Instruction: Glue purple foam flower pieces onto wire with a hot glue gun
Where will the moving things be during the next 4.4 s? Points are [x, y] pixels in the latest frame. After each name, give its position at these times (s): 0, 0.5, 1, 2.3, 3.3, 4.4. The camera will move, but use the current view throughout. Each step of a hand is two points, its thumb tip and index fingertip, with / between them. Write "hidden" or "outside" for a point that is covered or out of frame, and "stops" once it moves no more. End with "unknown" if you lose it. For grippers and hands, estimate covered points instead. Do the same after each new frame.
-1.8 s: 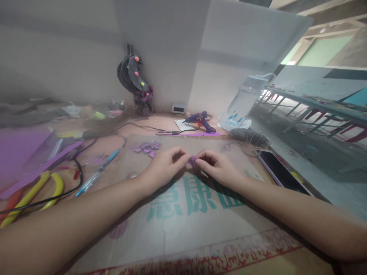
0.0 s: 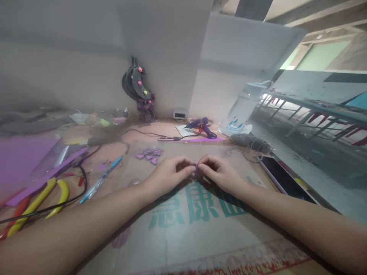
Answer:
purple foam flower on twine: [197, 170] [195, 167] [195, 166] [190, 160] stops
blue hot glue gun: [201, 125] [201, 125] [200, 125] [223, 164] [221, 168] [221, 169]
left hand: [194, 167]/[194, 171] [194, 166]/[191, 171] [194, 167]/[190, 170] [189, 162]/[185, 165] stops
right hand: [198, 166]/[199, 172] [212, 158]/[210, 161] [207, 131]/[208, 124] [215, 173]/[214, 170] [212, 174]/[216, 175] [212, 173]/[220, 176]

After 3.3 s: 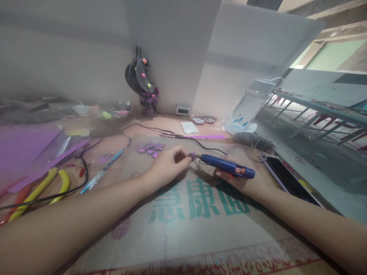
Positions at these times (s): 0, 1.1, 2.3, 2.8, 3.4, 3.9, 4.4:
blue hot glue gun: [225, 166] [225, 167] [226, 164] [225, 164] [225, 164] [225, 164] [241, 141]
right hand: [214, 172]/[218, 173] [215, 171]/[223, 174] [217, 168]/[225, 173] [217, 168]/[225, 172] [217, 168]/[223, 172] [217, 169]/[224, 173] [233, 149]/[227, 153]

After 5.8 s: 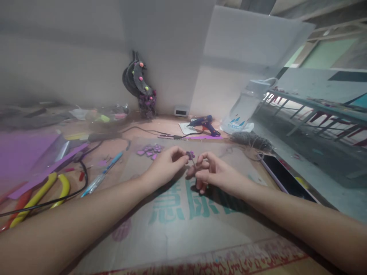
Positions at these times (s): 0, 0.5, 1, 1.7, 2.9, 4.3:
purple foam flower on twine: [190, 155] [193, 161] [196, 165] stops
left hand: [189, 157]/[186, 159] [190, 163]/[187, 165] [191, 166]/[191, 168] [200, 171]/[198, 169] [194, 165]/[196, 168] [194, 165]/[199, 171]
right hand: [193, 173]/[198, 163] [204, 163]/[200, 164] [201, 158]/[202, 160] [199, 159]/[201, 160] stops

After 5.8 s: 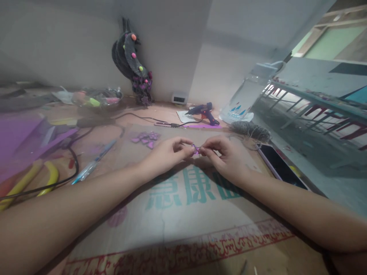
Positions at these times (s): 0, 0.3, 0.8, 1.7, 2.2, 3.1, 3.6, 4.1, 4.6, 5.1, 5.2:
left hand: [195, 149]/[194, 146] [194, 148]/[193, 152] [192, 147]/[190, 151] [196, 156]/[195, 159] [196, 156]/[195, 158] [193, 151]/[191, 155] [193, 150]/[191, 154] [193, 149]/[191, 153] [196, 152]/[193, 152] [191, 152]/[190, 156] [190, 152]/[190, 155]
right hand: [203, 149]/[203, 150] [201, 153]/[198, 152] [199, 153]/[200, 155] [196, 148]/[201, 154] [194, 149]/[200, 156] [199, 147]/[195, 148] [195, 152]/[192, 148] [196, 150]/[193, 148] [194, 150]/[198, 152] [193, 153]/[195, 153] [192, 152]/[195, 153]

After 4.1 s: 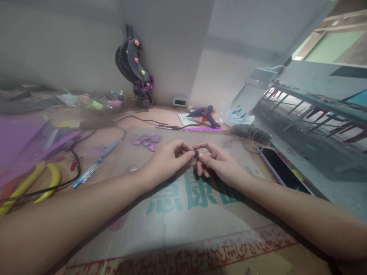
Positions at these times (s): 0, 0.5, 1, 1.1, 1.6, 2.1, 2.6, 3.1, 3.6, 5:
left hand: [194, 152]/[192, 156] [197, 155]/[194, 155] [192, 155]/[191, 159] [191, 155]/[191, 158] [190, 150]/[191, 139] [176, 132]/[172, 144] [188, 141]/[179, 148] [193, 149]/[197, 154] [193, 156]/[193, 157] [189, 146]/[191, 149]
right hand: [197, 154]/[194, 152] [195, 153]/[199, 155] [194, 156]/[196, 156] [194, 155]/[196, 156] [197, 149]/[201, 152] [197, 151]/[201, 154] [204, 146]/[207, 149] [198, 156]/[200, 159] [197, 157]/[200, 160] [199, 150]/[201, 154]

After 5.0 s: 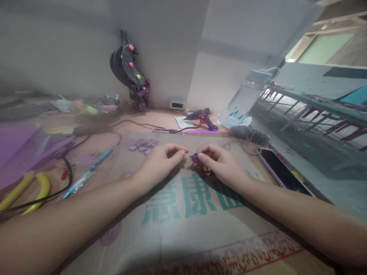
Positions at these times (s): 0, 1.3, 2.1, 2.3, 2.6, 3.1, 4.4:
small thread snips: [162, 131] [162, 131] [162, 131] [158, 130] [161, 130] [200, 135] [232, 158]
left hand: [186, 150]/[188, 153] [192, 158]/[190, 160] [192, 158]/[191, 162] [191, 159]/[191, 162] [191, 159]/[191, 162] [191, 160]/[189, 165] [189, 163]/[186, 165]
right hand: [196, 154]/[198, 157] [195, 155]/[197, 159] [175, 131]/[171, 129] [164, 131]/[158, 128] [161, 131]/[167, 132] [210, 131]/[209, 129] [235, 165]/[224, 155]

